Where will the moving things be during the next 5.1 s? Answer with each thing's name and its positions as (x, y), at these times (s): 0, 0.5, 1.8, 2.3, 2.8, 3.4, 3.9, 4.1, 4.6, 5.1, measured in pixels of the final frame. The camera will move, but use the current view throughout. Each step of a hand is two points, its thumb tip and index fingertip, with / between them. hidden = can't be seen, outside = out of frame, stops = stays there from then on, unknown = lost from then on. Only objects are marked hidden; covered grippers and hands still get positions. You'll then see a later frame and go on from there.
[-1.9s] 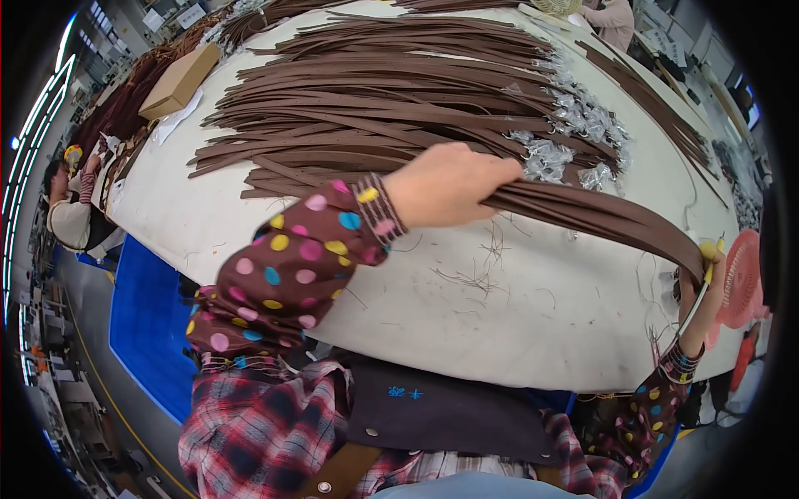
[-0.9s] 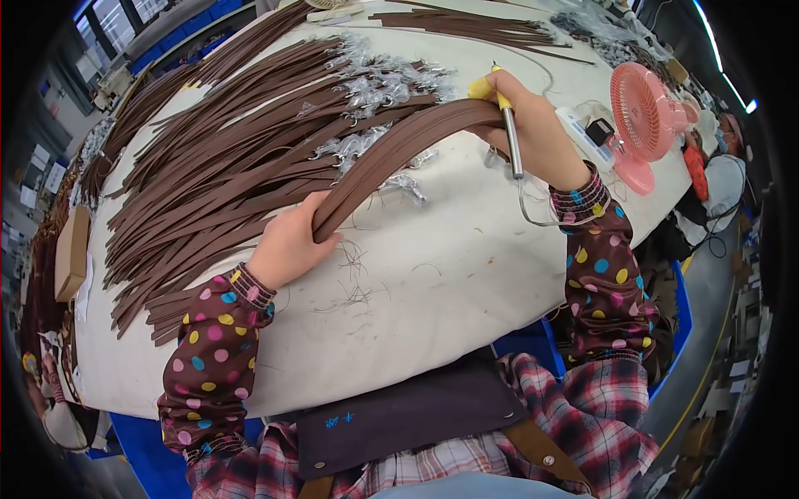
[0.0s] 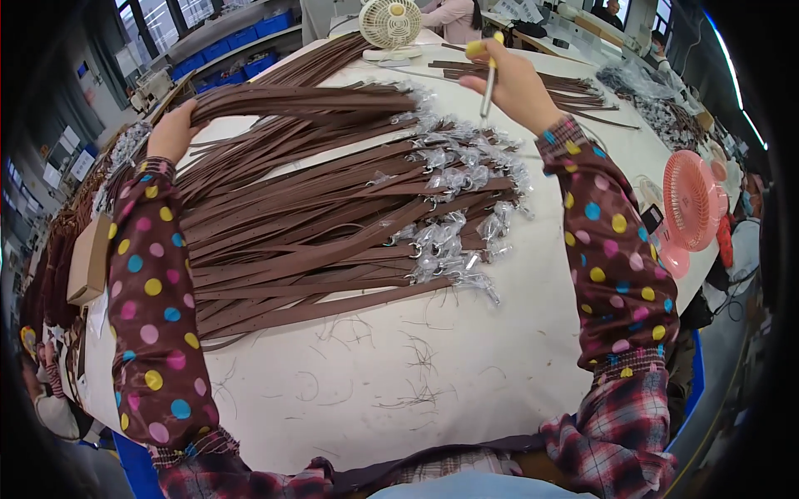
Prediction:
yellow-grip corded heat pen: (491, 77) (602, 242) (562, 296) (566, 286) (578, 286) (540, 293) (502, 305) (493, 309) (504, 291) (598, 268)
bundle of brown straps: (281, 101) (270, 106) (314, 126) stops
brown strap with metal clasp: hidden hidden hidden hidden hidden hidden hidden hidden (411, 293) (437, 322)
brown strap with metal clasp: (331, 307) (331, 307) (331, 307) (331, 307) (331, 307) (313, 309) (321, 315) (334, 316) (334, 313) (321, 324)
left hand: (204, 121)/(195, 109) (205, 107)/(210, 95) (312, 359)/(291, 329) (214, 403)/(185, 383) (203, 439)/(179, 435) (354, 313)/(352, 291) (328, 321)/(327, 308) (345, 323)/(349, 308) (357, 320)/(368, 299) (517, 272)/(526, 243)
right hand: (460, 82)/(474, 52) (572, 237)/(582, 212) (535, 292)/(538, 268) (541, 279)/(544, 259) (554, 276)/(558, 256) (516, 290)/(522, 270) (483, 302)/(488, 287) (479, 305)/(476, 294) (486, 289)/(493, 274) (568, 247)/(583, 244)

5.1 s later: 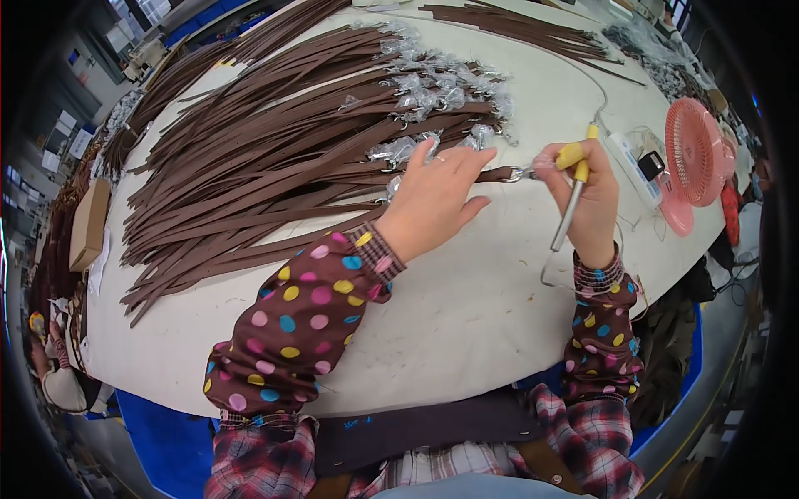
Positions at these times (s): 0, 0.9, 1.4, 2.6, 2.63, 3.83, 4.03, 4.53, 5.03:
yellow-grip corded heat pen: (576, 190) (639, 188) (477, 224) (456, 247) (457, 245) (448, 220) (410, 226) (405, 204) (419, 205)
brown strap with metal clasp: (343, 208) (315, 159) (284, 285) (286, 267) stops
brown strap with metal clasp: hidden hidden hidden hidden hidden (306, 182) (301, 201) (277, 189) (281, 191)
left hand: (484, 191)/(491, 159) (86, 225)/(88, 208) (270, 232)/(270, 223) (384, 217)/(377, 195) (380, 209)/(373, 181) (328, 194)/(333, 180) (326, 208)/(327, 185) (344, 213)/(333, 180) (364, 216)/(349, 173)
right hand: (539, 164)/(556, 162) (616, 151)/(622, 151) (449, 218)/(463, 208) (436, 243)/(443, 230) (435, 243)/(443, 229) (420, 221)/(428, 198) (388, 227)/(394, 205) (386, 198)/(389, 184) (400, 200)/(406, 184)

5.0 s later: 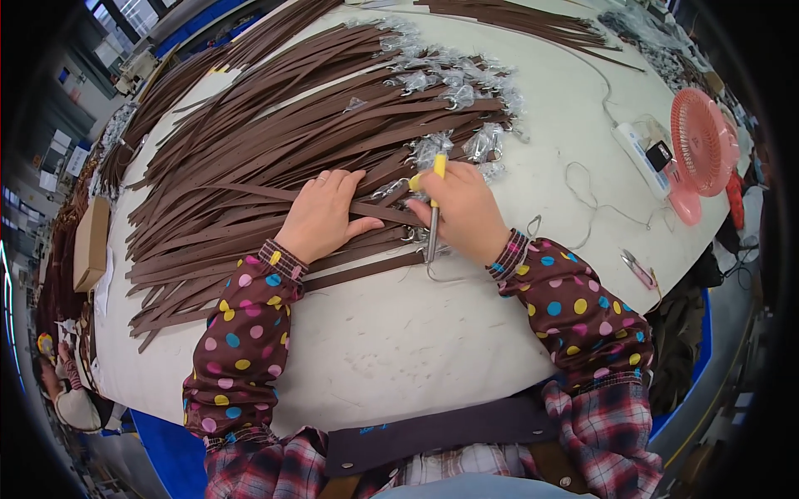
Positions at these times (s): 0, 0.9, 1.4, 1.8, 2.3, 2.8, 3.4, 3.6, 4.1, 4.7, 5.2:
yellow-grip corded heat pen: (436, 208) (467, 196) (460, 191) (469, 184) (467, 195) (458, 204) (419, 242) (399, 236) (404, 231) (403, 235) (474, 235)
bundle of brown straps with wrapped clasps: (265, 231) (265, 231) (280, 233) (284, 240) (291, 248) (293, 248) (270, 252) (265, 256) (282, 257) (286, 252) (298, 251)
brown strap with metal clasp: (293, 196) (293, 196) (293, 196) (297, 223) (304, 234) (302, 234) (280, 229) (269, 233) hidden hidden hidden
left hand: (379, 222)/(360, 177) (384, 240)/(377, 179) (391, 253)/(381, 184) (384, 288)/(388, 195) (391, 281)/(400, 210) (404, 271)/(401, 200) (362, 275)/(355, 211) (347, 264)/(356, 220) (211, 298)/(207, 270) (162, 312)/(147, 292) (136, 303)/(134, 287)
right hand: (416, 204)/(422, 188) (453, 183)/(461, 167) (448, 178)/(459, 163) (454, 177)/(466, 166) (449, 175)/(453, 164) (439, 181)/(448, 174) (408, 277)/(397, 217) (394, 265)/(379, 213) (393, 250)/(388, 215) (394, 254)/(385, 217) (440, 269)/(436, 213)

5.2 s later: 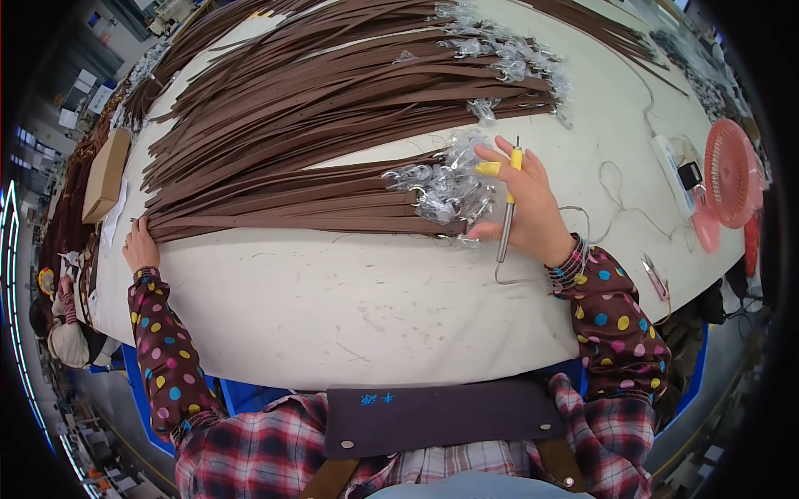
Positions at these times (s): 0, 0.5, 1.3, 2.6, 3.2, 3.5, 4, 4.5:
yellow-grip corded heat pen: (509, 205) (486, 214) (504, 206) (478, 249) (482, 242) (481, 247) (505, 241) (500, 199)
bundle of brown straps with wrapped clasps: (318, 202) (313, 207) (302, 190) stops
brown strap with metal clasp: (344, 228) (344, 228) (344, 228) (331, 255) (307, 258) (313, 263) stops
left hand: (145, 235)/(145, 219) (177, 210)/(179, 192) (398, 186)/(399, 156) (324, 259)/(322, 246) (400, 263)/(401, 239) (406, 257)/(400, 245) (426, 264)/(418, 236) (420, 253)/(409, 247)
right hand: (469, 233)/(475, 175) (457, 246)/(458, 188) (475, 216)/(482, 177) (460, 250)/(462, 237) (461, 247)/(461, 224) (461, 257)/(463, 232) (475, 228)/(470, 209) (450, 220)/(454, 220)

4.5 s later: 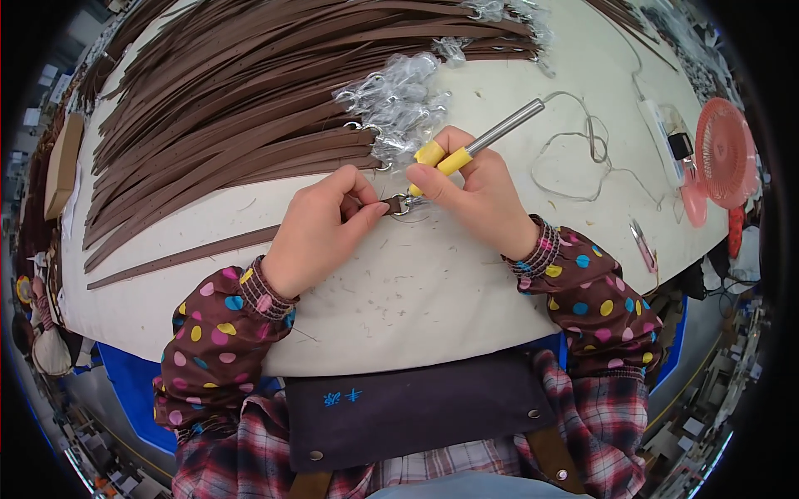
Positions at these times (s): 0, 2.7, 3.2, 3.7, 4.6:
yellow-grip corded heat pen: (477, 146) (466, 166) (464, 165) (462, 165) (481, 172)
left hand: (379, 213)/(366, 205) (377, 188)/(362, 191) unknown
right hand: (413, 171)/(418, 171) (401, 190)/(425, 177) (399, 190)/(423, 177) (398, 191)/(424, 178) (413, 199)/(429, 186)

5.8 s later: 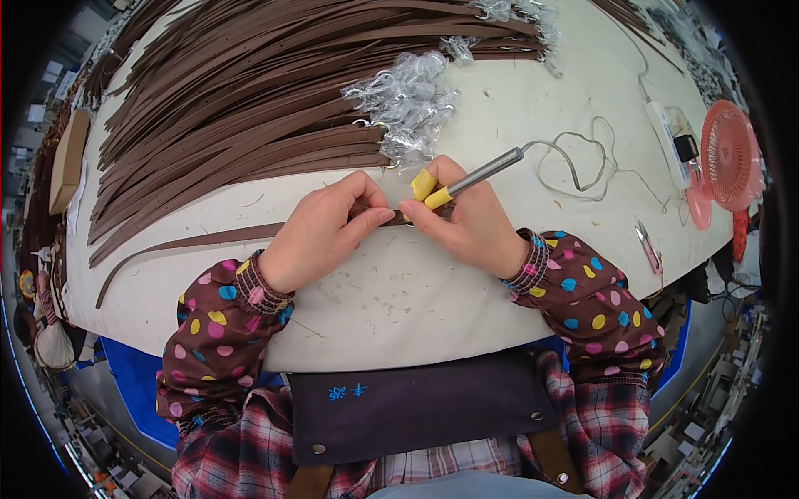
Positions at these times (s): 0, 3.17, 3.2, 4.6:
yellow-grip corded heat pen: hidden (444, 182) (446, 179) (463, 202)
brown strap with metal clasp: (258, 231) (283, 269) stops
brown strap with metal clasp: hidden (242, 178) (242, 178) (262, 230)
left hand: (386, 214)/(373, 211) (351, 159)/(348, 134) (352, 156)/(350, 132) (385, 224)/(380, 195)

